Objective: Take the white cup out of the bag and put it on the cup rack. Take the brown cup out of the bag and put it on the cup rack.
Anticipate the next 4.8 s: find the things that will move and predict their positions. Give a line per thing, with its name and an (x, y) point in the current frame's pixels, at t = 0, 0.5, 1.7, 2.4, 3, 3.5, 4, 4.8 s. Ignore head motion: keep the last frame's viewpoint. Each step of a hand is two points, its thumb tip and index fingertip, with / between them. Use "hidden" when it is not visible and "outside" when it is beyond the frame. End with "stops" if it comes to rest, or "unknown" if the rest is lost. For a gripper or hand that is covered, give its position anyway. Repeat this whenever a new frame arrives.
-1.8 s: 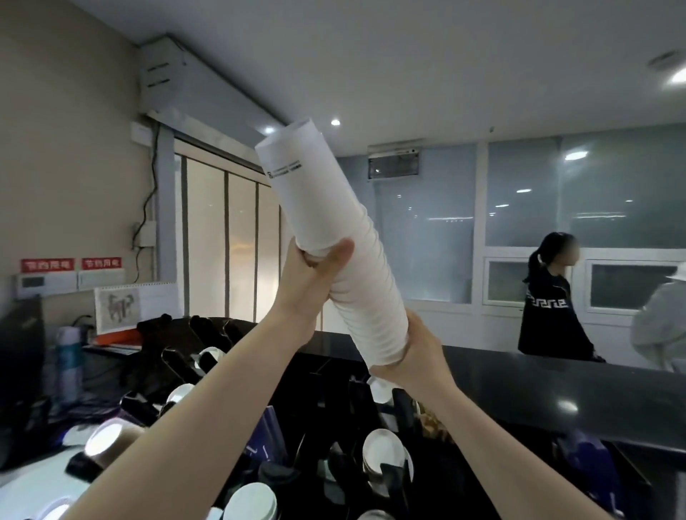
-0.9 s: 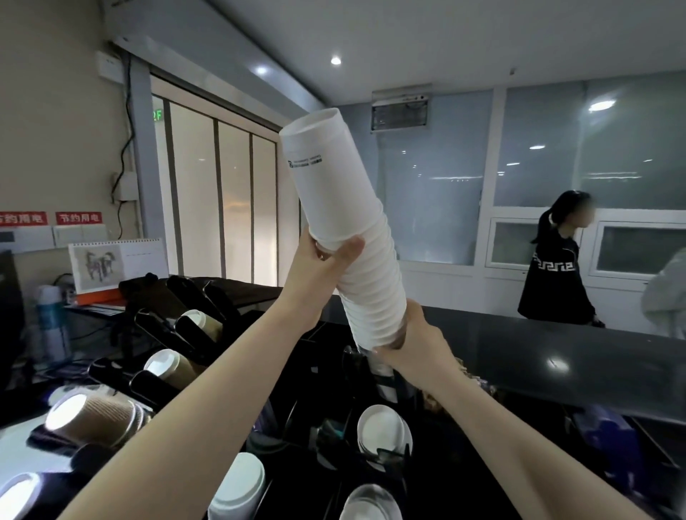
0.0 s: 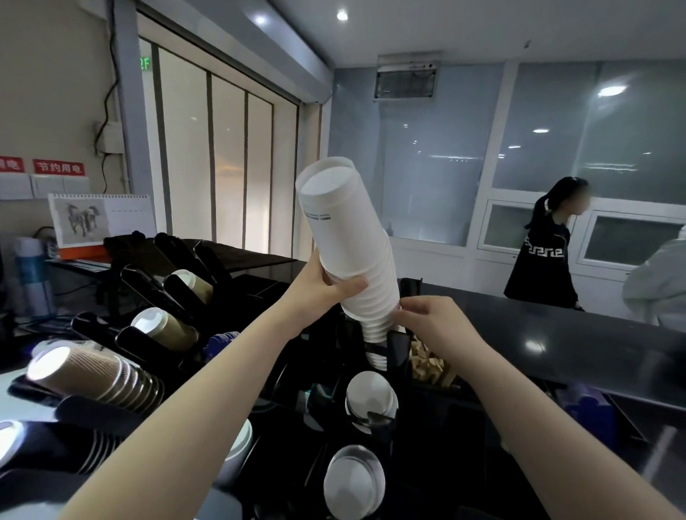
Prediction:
left hand: (366, 284)/(349, 243) (353, 312)/(337, 277) unknown
right hand: (391, 312)/(389, 308) (398, 330)/(403, 301) unknown

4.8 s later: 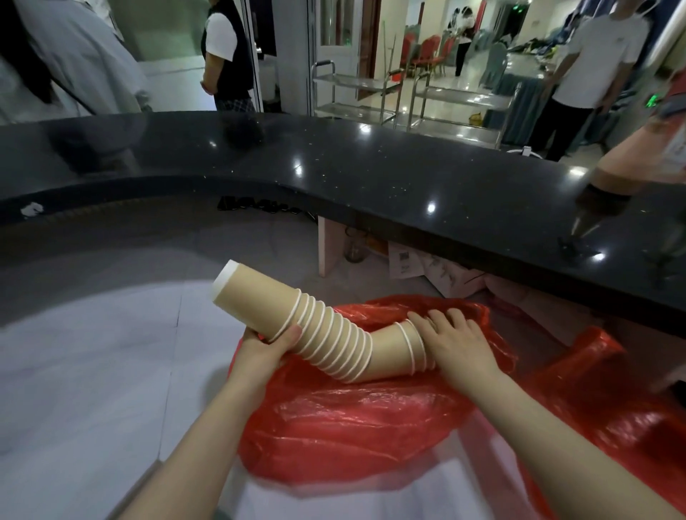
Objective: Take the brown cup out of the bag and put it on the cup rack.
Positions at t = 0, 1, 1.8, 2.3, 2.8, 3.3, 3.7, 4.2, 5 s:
stack of brown paper cups: (322, 335) (327, 333) (318, 310) (251, 258) outside hidden hidden hidden hidden
left hand: (303, 329)/(284, 312) (276, 318)/(275, 317) (269, 285)/(264, 283) (178, 237)/(172, 238) outside unknown
right hand: (436, 348)/(418, 313) (421, 390)/(432, 326) (412, 389)/(419, 322) (371, 327)/(374, 272) (165, 351)/(174, 259) unknown

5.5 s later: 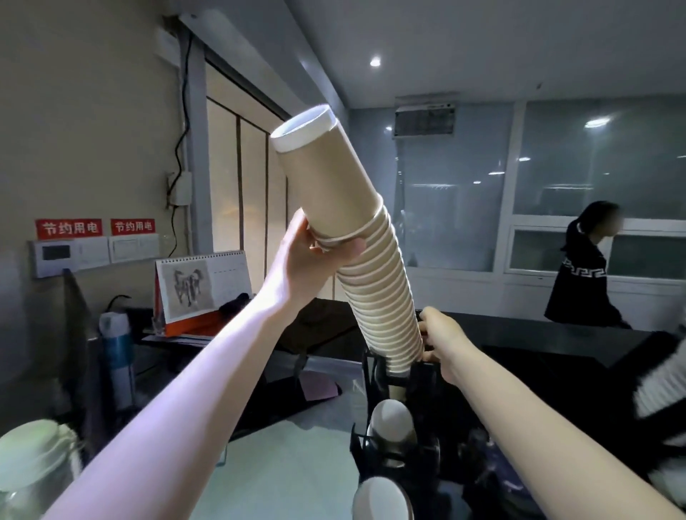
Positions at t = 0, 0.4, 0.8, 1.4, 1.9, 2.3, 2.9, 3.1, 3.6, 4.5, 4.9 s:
stack of brown paper cups: (359, 244) (386, 276) (404, 292) (410, 290) (402, 291) (403, 273) (405, 273) (422, 324) (408, 383) (398, 328) (398, 321)
left hand: (362, 245)/(337, 211) (392, 302)/(368, 247) (407, 323)/(389, 267) (408, 349)/(384, 280) (403, 362)/(381, 307) (400, 362)/(382, 312) (406, 373)/(373, 286) (406, 417)/(386, 329) (392, 434)/(389, 369) (378, 354)/(367, 314) (383, 347)/(379, 309)
right hand: (422, 321)/(414, 325) (427, 342)/(422, 344) (425, 345)/(428, 345) (386, 323)/(402, 272) (378, 316)/(399, 282) (377, 297)/(398, 267) (378, 340)/(388, 293) (391, 355)/(410, 301) (387, 400)/(410, 333) (391, 345)/(406, 302) (377, 339)/(397, 294)

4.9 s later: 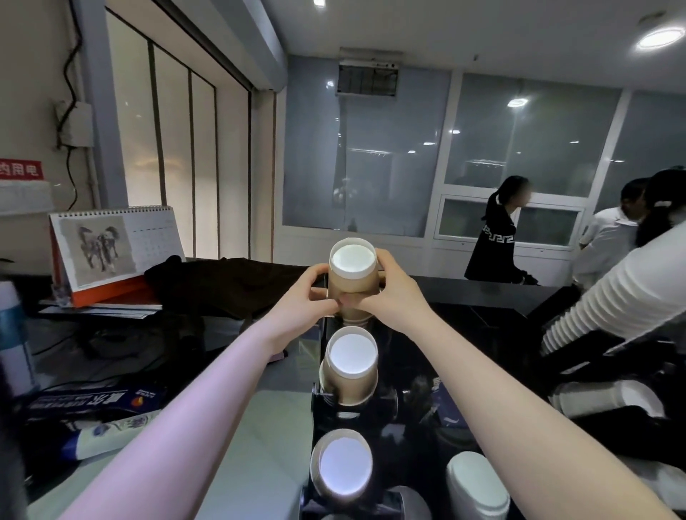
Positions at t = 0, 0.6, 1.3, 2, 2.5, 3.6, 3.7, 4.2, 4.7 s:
stack of white paper cups: (622, 292) (622, 292) (622, 292) (622, 292) (622, 292) (656, 276) (649, 271) (658, 267) outside
stack of brown paper cups: (354, 281) (354, 267) (349, 341) (350, 356) (453, 385) stops
left hand: (343, 306)/(339, 268) (354, 296)/(342, 251) (348, 382)/(337, 333) (334, 394)/(315, 335) (413, 410)/(412, 339) (624, 329)/(597, 267) (622, 321)/(602, 268) (674, 321)/(643, 253) (642, 326)/(603, 264)
right hand: (337, 298)/(358, 252) (341, 293)/(375, 245) (340, 385)/(356, 321) (355, 391)/(371, 327) (444, 411)/(439, 356) (665, 313)/outside (651, 306)/(675, 257) (655, 299)/outside outside

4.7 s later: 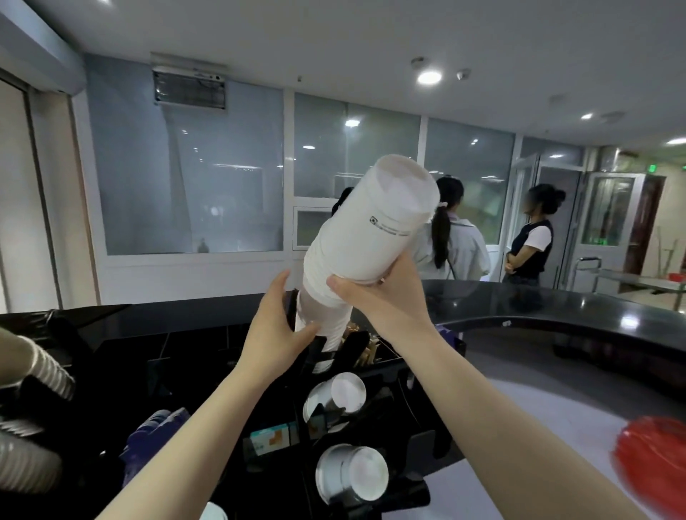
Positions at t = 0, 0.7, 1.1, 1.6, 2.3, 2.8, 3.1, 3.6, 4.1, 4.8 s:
stack of white paper cups: (359, 244) (385, 345) (367, 353) (346, 373) (327, 297) (325, 292) (328, 289) (332, 281) (368, 306) (428, 447)
left hand: (320, 323)/(289, 269) (379, 408)/(366, 329) (324, 394)/(312, 337) (296, 396)/(297, 347) (310, 362)/(286, 318) (318, 347)/(305, 299) (317, 345)/(305, 299) (318, 345)/(308, 289) (332, 360)/(312, 317) (352, 480)/(343, 439)
right hand: (328, 284)/(363, 236) (397, 359)/(415, 307) (364, 365)/(392, 318) (342, 381)/(356, 340) (329, 327)/(356, 281) (313, 334)/(328, 297) (313, 331)/(325, 296) (315, 325)/(322, 291) (345, 371)/(345, 327) (428, 472)/(449, 392)

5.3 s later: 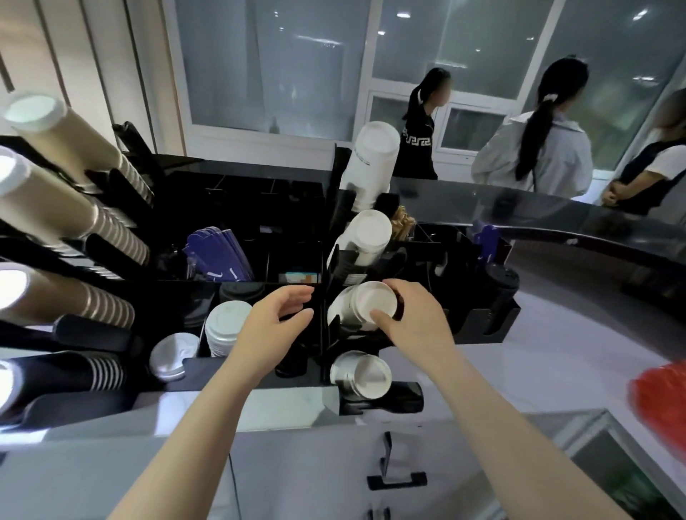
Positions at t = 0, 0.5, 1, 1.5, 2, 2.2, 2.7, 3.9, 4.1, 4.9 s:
stack of white paper cups: (364, 306) (365, 237) (365, 237) (362, 159) (364, 159) (366, 156) (381, 138) (399, 376) (373, 376) (372, 313)
left hand: (310, 311)/(316, 288) (305, 303)/(314, 282) (316, 210)/(318, 183) (340, 186)/(344, 173) (342, 188)/(348, 163) (347, 192)/(348, 158) (352, 185)/(349, 139) (317, 371)/(319, 345) (297, 369)/(302, 343) (321, 322)/(332, 305)
right hand: (369, 309)/(381, 281) (385, 278)/(385, 267) (372, 191)/(399, 165) (357, 194)/(365, 169) (353, 192)/(358, 179) (352, 185)/(358, 169) (358, 171)/(376, 147) (398, 390)/(424, 340) (365, 397)/(387, 343) (407, 319)/(400, 310)

